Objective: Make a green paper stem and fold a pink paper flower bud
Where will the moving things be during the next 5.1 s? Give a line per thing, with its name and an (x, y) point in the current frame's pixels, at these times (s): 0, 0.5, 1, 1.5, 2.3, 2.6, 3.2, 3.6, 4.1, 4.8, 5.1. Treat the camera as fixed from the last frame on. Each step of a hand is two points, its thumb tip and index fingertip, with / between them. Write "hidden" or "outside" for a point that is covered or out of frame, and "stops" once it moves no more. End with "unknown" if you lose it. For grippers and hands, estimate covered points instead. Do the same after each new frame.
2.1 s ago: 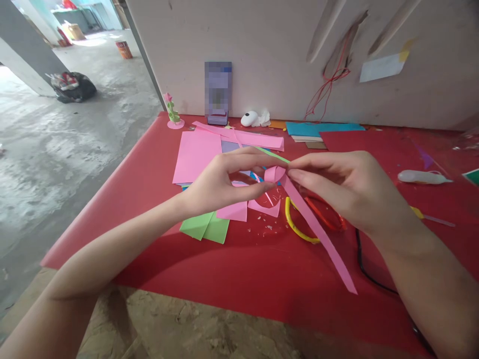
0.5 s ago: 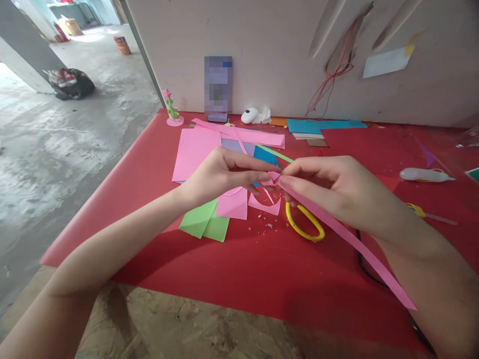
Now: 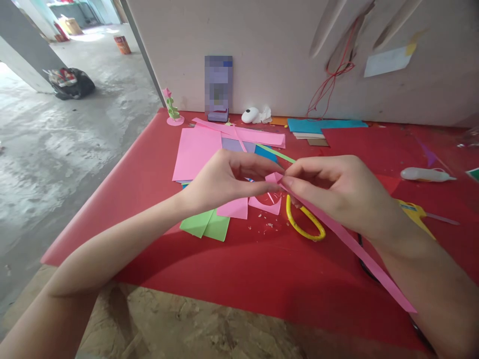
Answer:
long pink paper strip with a folded end: (344, 234) (368, 242) (342, 246) (291, 258) (290, 252) (288, 247) (271, 262) (275, 266) (269, 261) (272, 263) (287, 259)
left hand: (282, 187)/(291, 177) (275, 178)/(277, 178) (275, 179)/(277, 184) (278, 190)/(280, 155) (282, 186)/(277, 153) (277, 168)/(268, 188) (283, 185)/(274, 202) (292, 185)/(279, 201) (296, 185)/(280, 205) (298, 199)/(270, 210) (289, 182)/(277, 209)
right hand: (274, 182)/(286, 198) (282, 182)/(289, 198) (276, 190)/(287, 206) (273, 176)/(281, 201) (279, 172)/(286, 193) (293, 166)/(297, 189) (281, 181)/(296, 206) (284, 179)/(314, 211) (287, 179)/(313, 209) (279, 176)/(300, 206) (287, 173)/(295, 207)

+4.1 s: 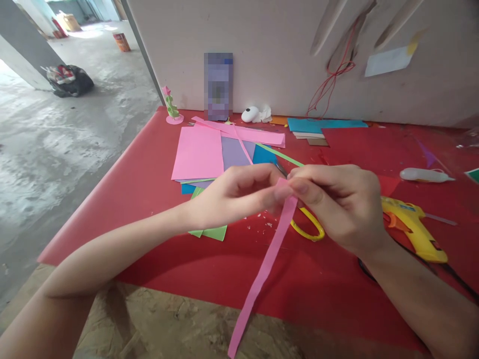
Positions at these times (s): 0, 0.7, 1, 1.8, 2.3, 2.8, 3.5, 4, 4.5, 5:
long pink paper strip with a folded end: (268, 261) (271, 263) (286, 259) (272, 258) (286, 254) (323, 241) (353, 256) (359, 243) (353, 256) (333, 239)
left hand: (295, 185)/(279, 205) (297, 198)/(269, 210) (289, 181)/(276, 209) (281, 188)/(264, 204) (284, 178)/(275, 188) (287, 187)/(281, 181) (298, 191)/(287, 194) (296, 187)/(272, 194) (283, 202)/(264, 213) (286, 183)/(264, 200)
right hand: (287, 178)/(312, 209) (279, 176)/(299, 206) (287, 172)/(294, 207) (277, 174)/(297, 203) (283, 175)/(287, 197) (283, 185)/(302, 206) (286, 191)/(314, 212) (284, 195)/(311, 218) (277, 205)/(292, 225) (275, 195)/(287, 210)

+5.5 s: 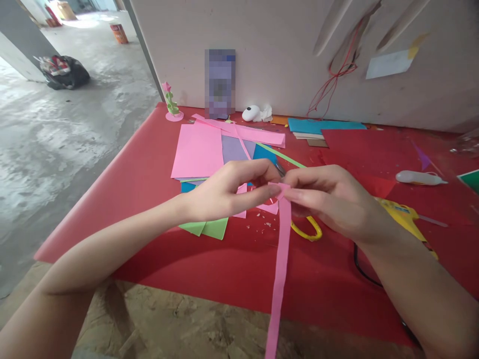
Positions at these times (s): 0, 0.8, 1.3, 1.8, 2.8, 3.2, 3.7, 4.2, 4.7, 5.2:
long pink paper strip with a folded end: (281, 264) (243, 250) (255, 257) (252, 265) (258, 274) (236, 238) (232, 234) (184, 237) (246, 138) (251, 139)
left hand: (285, 189)/(271, 197) (280, 186)/(266, 194) (277, 184)/(259, 196) (271, 192)/(261, 209) (285, 188)/(269, 210) (281, 178)/(267, 193) (280, 173)/(263, 189) (285, 192)/(271, 180) (286, 163)/(251, 180) (282, 167)/(258, 183)
right hand: (271, 187)/(293, 207) (278, 174)/(293, 200) (283, 176)/(289, 200) (274, 191)/(290, 210) (284, 193)/(297, 214) (274, 174)/(291, 197) (274, 175)/(286, 194) (278, 172)/(292, 193) (270, 185)/(269, 191) (260, 187)/(268, 197)

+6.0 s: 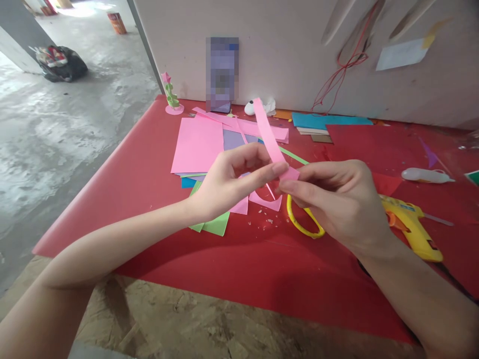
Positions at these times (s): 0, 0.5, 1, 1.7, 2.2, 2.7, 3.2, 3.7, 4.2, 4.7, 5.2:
long pink paper strip with a folded end: (267, 134) (266, 136) (295, 130) (347, 166) (369, 173) (371, 166) (330, 135) (344, 78) (289, 76) (250, 76) (237, 107)
left hand: (301, 165)/(276, 180) (289, 158)/(270, 177) (288, 159)/(295, 162) (289, 171)/(295, 177) (281, 144)/(275, 160) (285, 171)/(271, 190) (290, 172)/(265, 190) (304, 164)/(270, 188) (286, 146)/(274, 177) (285, 169)/(282, 173) (287, 174)/(277, 180)
right hand: (271, 185)/(287, 200) (269, 183)/(277, 193) (293, 167)/(319, 201) (276, 174)/(291, 202) (275, 166)/(270, 161) (278, 182)/(280, 193) (285, 179)/(285, 176) (291, 170)/(287, 182) (288, 171)/(283, 182) (281, 174)/(281, 181) (282, 176)/(289, 197)

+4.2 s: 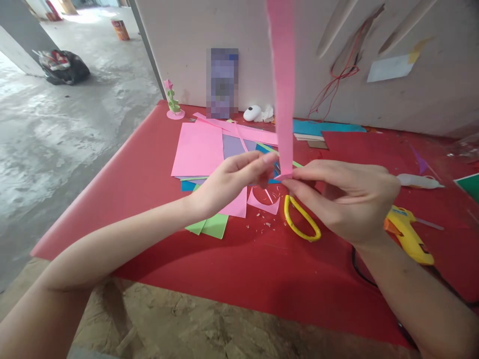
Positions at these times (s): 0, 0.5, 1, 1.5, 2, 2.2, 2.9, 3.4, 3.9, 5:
long pink paper strip with a folded end: (284, 90) (248, 88) (237, 116) (217, 237) (252, 72) (275, 96) (295, 60) (295, 83) (317, 69) (243, 118)
left hand: (282, 153)/(271, 181) (281, 174)/(278, 178) (283, 179)/(274, 184) (276, 172)/(277, 173) (266, 165)/(266, 178) (271, 169)/(270, 183) (281, 172)/(281, 177) (280, 175)/(277, 174) (283, 177)/(277, 178) (271, 163)/(271, 178)
right hand: (284, 177)/(280, 187) (278, 179)/(278, 185) (278, 181)/(285, 201) (272, 174)/(277, 187) (275, 169)/(275, 188) (275, 175)/(283, 193) (283, 172)/(292, 197) (278, 171)/(288, 195) stops

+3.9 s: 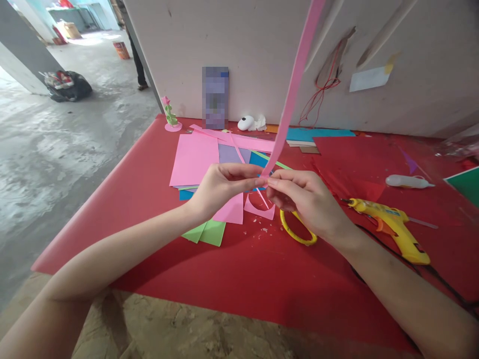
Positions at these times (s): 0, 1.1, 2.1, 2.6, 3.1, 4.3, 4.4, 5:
long pink paper strip with a folded end: (293, 90) (233, 132) (293, 241) (333, 84) (327, 95) (243, 128) (241, 128) (287, 185)
left hand: (273, 184)/(267, 185) (261, 171)/(262, 185) (267, 182)/(277, 176) (267, 175)/(268, 184) (270, 183)/(273, 191) (268, 181)/(272, 189) stops

